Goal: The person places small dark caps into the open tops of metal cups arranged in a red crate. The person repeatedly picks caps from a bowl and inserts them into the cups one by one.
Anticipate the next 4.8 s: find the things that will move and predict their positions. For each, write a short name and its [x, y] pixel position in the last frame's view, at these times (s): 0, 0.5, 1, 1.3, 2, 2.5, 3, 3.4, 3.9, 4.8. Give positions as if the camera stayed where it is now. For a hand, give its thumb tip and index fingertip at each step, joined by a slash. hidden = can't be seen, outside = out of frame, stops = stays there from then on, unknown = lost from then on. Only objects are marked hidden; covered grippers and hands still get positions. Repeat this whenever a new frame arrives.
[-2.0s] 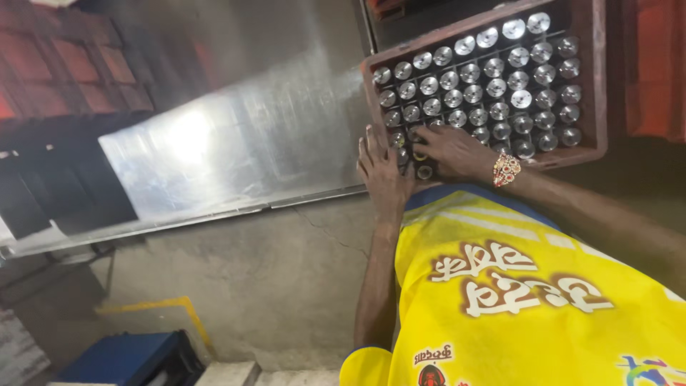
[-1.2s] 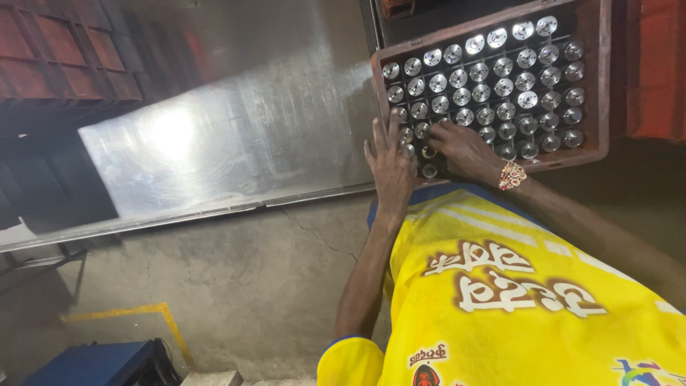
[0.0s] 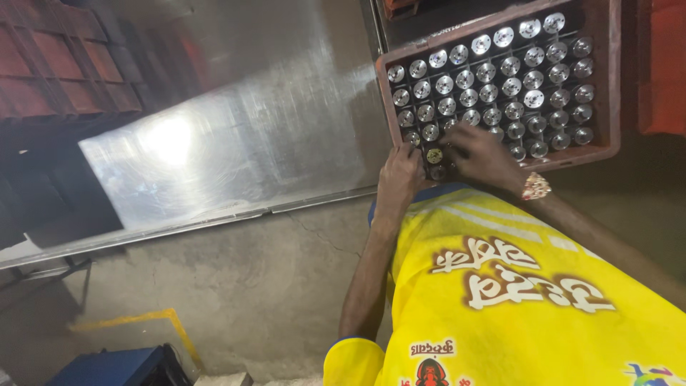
shiny metal cylinder: hidden [448, 133] [427, 145] [445, 156] hidden hidden hidden hidden hidden hidden
shiny metal cylinder: hidden hidden [507, 151] [466, 152] hidden hidden hidden hidden hidden hidden
shiny metal cylinder: hidden hidden hidden hidden hidden [528, 149] [508, 146] [498, 142] hidden hidden
left hand: [419, 167]/[418, 153] [459, 175]/[454, 143] [445, 149]/[443, 139] [452, 160]/[453, 142] [477, 152]/[479, 138] [475, 161]/[480, 138] [488, 155]/[492, 137] [484, 153]/[484, 134] [502, 150]/[517, 128] [510, 154]/[515, 131]
right hand: [451, 157]/[447, 144] [467, 154]/[474, 131] [492, 148]/[495, 128] [458, 168]/[465, 141] [491, 149]/[503, 128] [538, 152]/[536, 135] [497, 155]/[504, 137] [538, 140]/[553, 125] [536, 148]/[556, 133] [535, 149]/[550, 127]

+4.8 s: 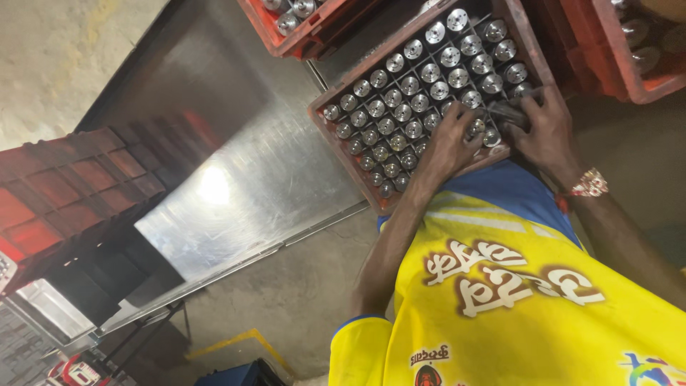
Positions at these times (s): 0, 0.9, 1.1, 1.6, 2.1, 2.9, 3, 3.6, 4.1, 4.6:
shiny metal cylinder: hidden hidden hidden [554, 131] [543, 91] [543, 84] [543, 84] [543, 84] hidden hidden
shiny metal cylinder: hidden hidden hidden hidden hidden hidden hidden [392, 184] [391, 164] [414, 163]
shiny metal cylinder: hidden hidden hidden hidden hidden hidden hidden [436, 166] [447, 97] [442, 90]
left hand: [482, 137]/[480, 113] [480, 115]/[472, 109] [473, 119]/[467, 117] [411, 135]/[411, 133] [400, 180]/[394, 175] [398, 172]/[401, 172] [399, 170]/[400, 167] [379, 188]/[373, 171] [410, 161]/[401, 158] [433, 162]/[427, 164]
right hand: [508, 124]/[514, 99] [527, 106]/[533, 80] [529, 103]/[532, 86] [550, 116]/[544, 108] [542, 96]/[549, 82] [428, 169]/[426, 168] [429, 166]/[433, 163] [446, 174]/[438, 161] [465, 78]/[452, 79] [452, 62]/[429, 82]

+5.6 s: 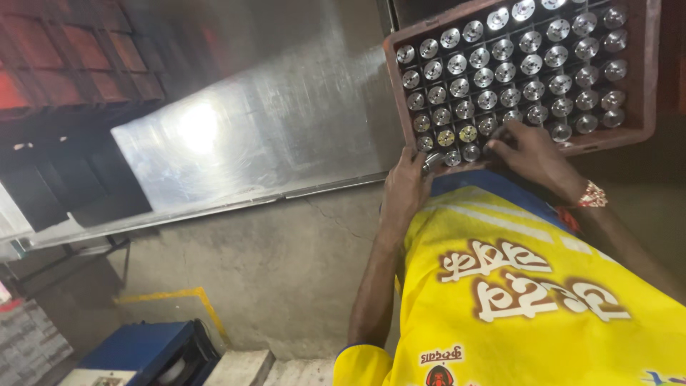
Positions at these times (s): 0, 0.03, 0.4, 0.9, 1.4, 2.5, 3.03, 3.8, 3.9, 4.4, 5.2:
shiny metal cylinder: [431, 164] [431, 162] [451, 158] hidden hidden hidden hidden hidden hidden hidden hidden
shiny metal cylinder: hidden hidden hidden hidden [420, 146] [452, 156] hidden hidden hidden hidden hidden
shiny metal cylinder: hidden hidden hidden hidden [571, 128] [488, 151] hidden hidden hidden hidden hidden
shiny metal cylinder: hidden hidden hidden hidden hidden hidden hidden [481, 150] [490, 151] [504, 151] hidden
shiny metal cylinder: hidden hidden hidden hidden hidden hidden hidden [600, 144] [552, 138] [547, 140] hidden
left hand: [433, 174]/[425, 155] [433, 175]/[426, 156] [454, 168]/[447, 154] [479, 142]/[477, 136] [441, 141]/[442, 137] [467, 164]/[464, 151] [521, 150]/[513, 139] [483, 134]/[489, 132] [508, 153]/[505, 129] [510, 155]/[511, 148] [567, 149]/[554, 132]
right hand: [488, 148]/[493, 139] [490, 149]/[495, 139] [488, 157]/[502, 142] [479, 151]/[496, 137] [587, 104]/[562, 111] [491, 165]/[486, 147] [525, 150]/[539, 138] [579, 138]/[575, 120] [539, 138]/[558, 119] [542, 137]/[544, 129] [565, 136]/[582, 122]

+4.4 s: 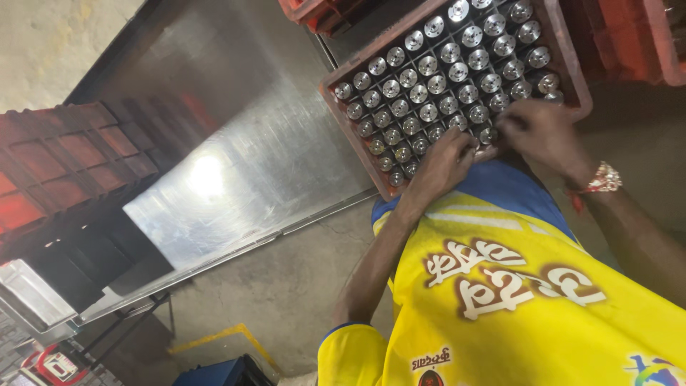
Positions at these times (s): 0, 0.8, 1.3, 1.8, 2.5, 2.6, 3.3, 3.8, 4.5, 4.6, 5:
shiny metal cylinder: hidden [510, 118] [493, 120] [503, 129] hidden hidden hidden hidden hidden hidden hidden
shiny metal cylinder: hidden hidden [541, 115] [550, 98] hidden hidden hidden hidden hidden hidden hidden
shiny metal cylinder: hidden hidden hidden hidden hidden hidden [478, 121] [489, 135] [483, 120] [490, 123] [502, 133]
left hand: [475, 149]/[475, 142] [527, 131]/[511, 117] [508, 129]/[496, 110] [512, 132]/[512, 120] [526, 113]/[521, 100] [530, 118]/[516, 102] [483, 103]/[492, 96] [484, 106]/[515, 131] [518, 121]/[501, 127] [526, 123]/[511, 126] [541, 138]/[523, 116]
right hand: [501, 124]/[502, 116] [526, 117]/[538, 99] [532, 122]/[546, 96] [597, 105]/[595, 95] [610, 55]/[610, 51] [610, 55]/[611, 51] [612, 58]/[608, 60] [612, 58]/[610, 56] [677, 35]/outside [652, 35]/[677, 8] [684, 35]/[676, 3]

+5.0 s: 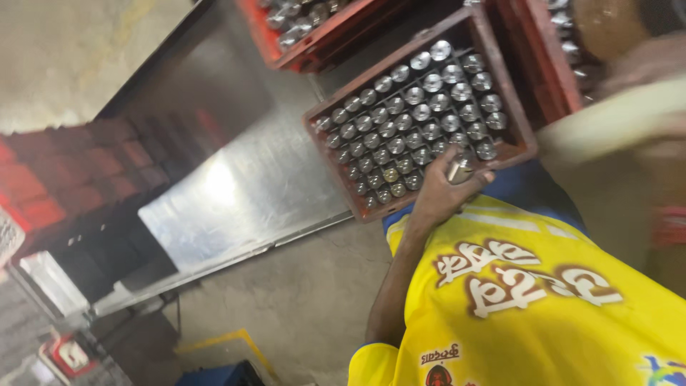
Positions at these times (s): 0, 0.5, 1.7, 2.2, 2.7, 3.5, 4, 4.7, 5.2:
shiny metal cylinder: [459, 169] [471, 181] hidden hidden hidden hidden hidden hidden hidden
pale yellow stick-shaped tool: [611, 121] [561, 109] hidden hidden hidden hidden hidden hidden outside
left hand: [490, 176]/[479, 154] [497, 199]/[496, 169] [362, 140]/[341, 125] [344, 132]/[319, 121] [358, 136]/[341, 124] [358, 126]/[335, 122] [351, 131]/[332, 124] [347, 130]/[328, 119] [349, 112]/[354, 98]
right hand: [583, 103]/[583, 74] [540, 117]/[568, 55] [535, 35]/outside unknown

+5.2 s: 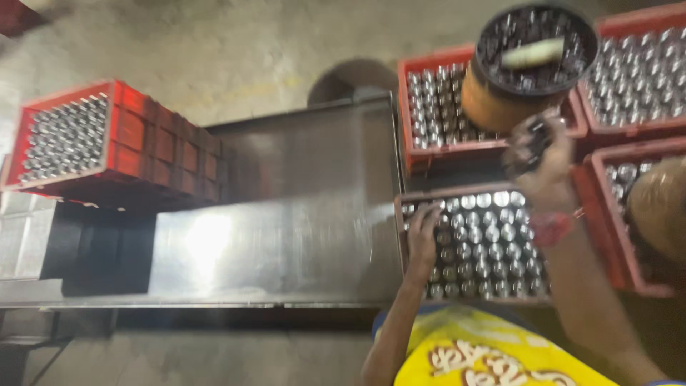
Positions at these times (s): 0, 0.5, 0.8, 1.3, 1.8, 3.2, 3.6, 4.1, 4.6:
handful of small dark caps: [531, 145] [438, 250] [425, 252] [427, 262] [417, 255] [376, 264] [376, 261] [381, 259] [398, 260]
left hand: [435, 212]/[440, 205] [433, 230]/[453, 227] [428, 233]/[449, 229] [422, 241]/[445, 233] [413, 230]/[439, 223] [364, 253]/[377, 245] [367, 249]/[379, 242] [370, 247]/[382, 240] [382, 252]/[394, 239]
right hand: [547, 109]/[532, 124] [443, 235]/[435, 231] [427, 241]/[423, 232] [409, 253]/[413, 247] [420, 250]/[410, 239] [422, 216]/[424, 213] [423, 218]/[421, 215] [425, 236]/[419, 220] [431, 235]/[427, 228]

